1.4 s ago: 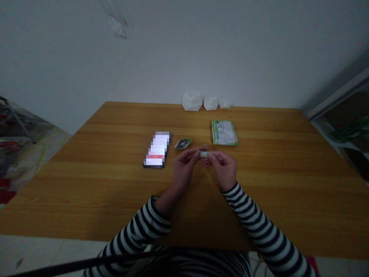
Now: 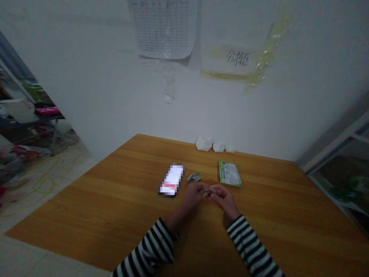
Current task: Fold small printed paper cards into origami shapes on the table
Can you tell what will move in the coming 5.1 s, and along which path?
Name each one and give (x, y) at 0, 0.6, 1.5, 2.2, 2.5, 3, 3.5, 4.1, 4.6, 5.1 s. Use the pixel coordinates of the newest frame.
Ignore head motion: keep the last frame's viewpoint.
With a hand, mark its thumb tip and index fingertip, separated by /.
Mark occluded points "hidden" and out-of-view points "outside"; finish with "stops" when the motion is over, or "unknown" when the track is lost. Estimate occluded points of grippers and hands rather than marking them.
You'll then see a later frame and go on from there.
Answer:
folded green and white printed paper: (208, 191) (211, 190) (211, 189) (209, 188) (210, 188) (210, 192) (209, 193) (210, 196) (211, 201) (216, 197)
left hand: (207, 190)/(210, 193) (209, 194)/(212, 183) (208, 194)/(212, 186) (204, 191)/(208, 188) (206, 193)/(209, 183) (210, 194)/(213, 189) (208, 193)/(213, 190) (210, 199)/(210, 204) (214, 197)/(210, 205) (216, 198)/(218, 190)
right hand: (211, 194)/(210, 190) (215, 187)/(215, 196) (216, 185)/(212, 184) (210, 190)/(209, 187) (210, 190)/(211, 187) (211, 189)/(214, 188) (212, 190)/(212, 187) (212, 190)/(213, 194) (213, 191)/(214, 201) (217, 187)/(216, 195)

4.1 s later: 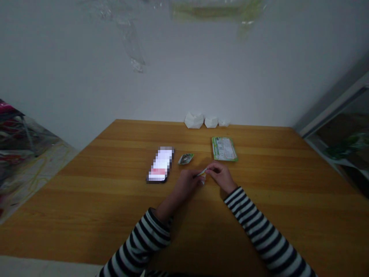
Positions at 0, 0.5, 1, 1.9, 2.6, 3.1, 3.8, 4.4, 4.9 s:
folded green and white printed paper: (203, 175) (203, 181) (209, 176) (204, 172) (203, 174) (206, 173) (204, 168) stops
left hand: (203, 179)/(204, 182) (207, 176)/(203, 184) (208, 178)/(210, 169) (203, 169)/(204, 166) (202, 173)/(208, 166) (207, 173)/(209, 172) (206, 175)/(204, 163) (201, 170)/(201, 162) (204, 174)/(204, 165)
right hand: (205, 170)/(206, 172) (204, 171)/(207, 180) (209, 165)/(209, 174) (204, 172)/(202, 170) (205, 171)/(203, 170) (203, 173)/(204, 174) (206, 176)/(204, 161) stops

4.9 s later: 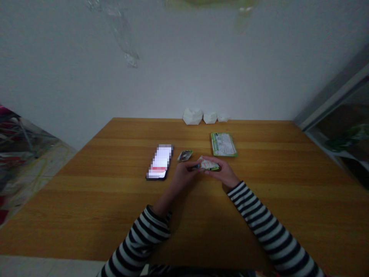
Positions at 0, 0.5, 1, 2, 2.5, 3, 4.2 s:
folded green and white printed paper: (206, 165) (205, 163) (203, 166) (203, 163) (202, 163) (205, 160) (197, 180)
left hand: (203, 170)/(203, 161) (202, 169)/(204, 166) (204, 168)/(204, 165) (198, 162)/(201, 159) (201, 164)/(196, 154) (191, 156)/(191, 152) (196, 160)/(214, 183)
right hand: (205, 173)/(202, 158) (206, 169)/(207, 166) (205, 167)/(206, 169) (204, 165)/(205, 166) (205, 164)/(209, 153) (211, 161)/(215, 153) (205, 171)/(207, 170)

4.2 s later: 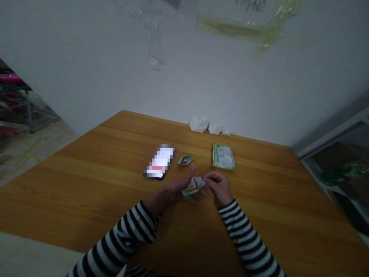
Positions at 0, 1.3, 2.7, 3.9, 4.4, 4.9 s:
folded green and white printed paper: (194, 186) (204, 171) (203, 175) (199, 177) (203, 178) (199, 180)
left hand: (197, 166)/(210, 193) (202, 170)/(202, 167) (205, 181)/(209, 178) (202, 176)/(203, 163) stops
right hand: (203, 179)/(205, 179) (210, 170)/(209, 168) (202, 177)/(201, 164) (206, 179)/(202, 175) (207, 179)/(203, 174) (198, 191)/(199, 183)

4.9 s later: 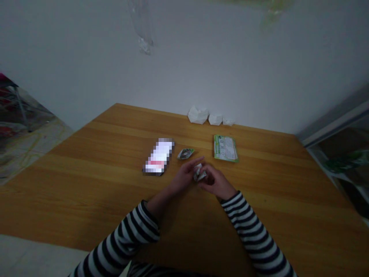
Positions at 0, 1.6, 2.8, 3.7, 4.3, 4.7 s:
folded green and white printed paper: (199, 173) (211, 162) (199, 164) (200, 171) stops
left hand: (202, 169)/(205, 159) (203, 166)/(204, 154) (202, 166)/(202, 162) (206, 176)/(205, 166) (207, 182)/(208, 165) (203, 166)/(206, 162)
right hand: (199, 184)/(200, 176) (211, 164)/(205, 162) (209, 165)/(208, 155) (203, 174)/(205, 176) (202, 175)/(203, 177) (204, 168)/(202, 166)

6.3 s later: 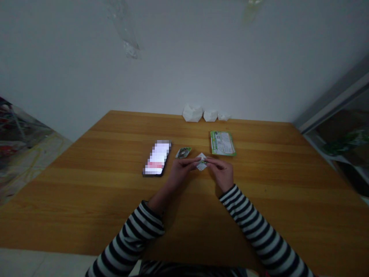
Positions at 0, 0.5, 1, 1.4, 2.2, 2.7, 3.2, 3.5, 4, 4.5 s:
folded green and white printed paper: (201, 162) (205, 162) (202, 163) (200, 163) (202, 168) (204, 169) (206, 167) (199, 167) (193, 176) (203, 163)
left hand: (200, 164)/(201, 160) (203, 169)/(203, 160) (199, 159)/(200, 161) (200, 160)/(196, 166) (201, 162)/(203, 160) (202, 163)/(201, 175) (202, 161)/(203, 172) (204, 164)/(208, 163) (199, 163)/(198, 162) (201, 165)/(203, 161)
right hand: (207, 163)/(205, 161) (210, 164)/(211, 165) (207, 160)/(208, 165) (205, 162)/(207, 166) (203, 162)/(207, 152) (207, 161)/(208, 154) (203, 164)/(204, 152) (201, 172)/(198, 153) (196, 177)/(193, 173) (204, 165)/(204, 164)

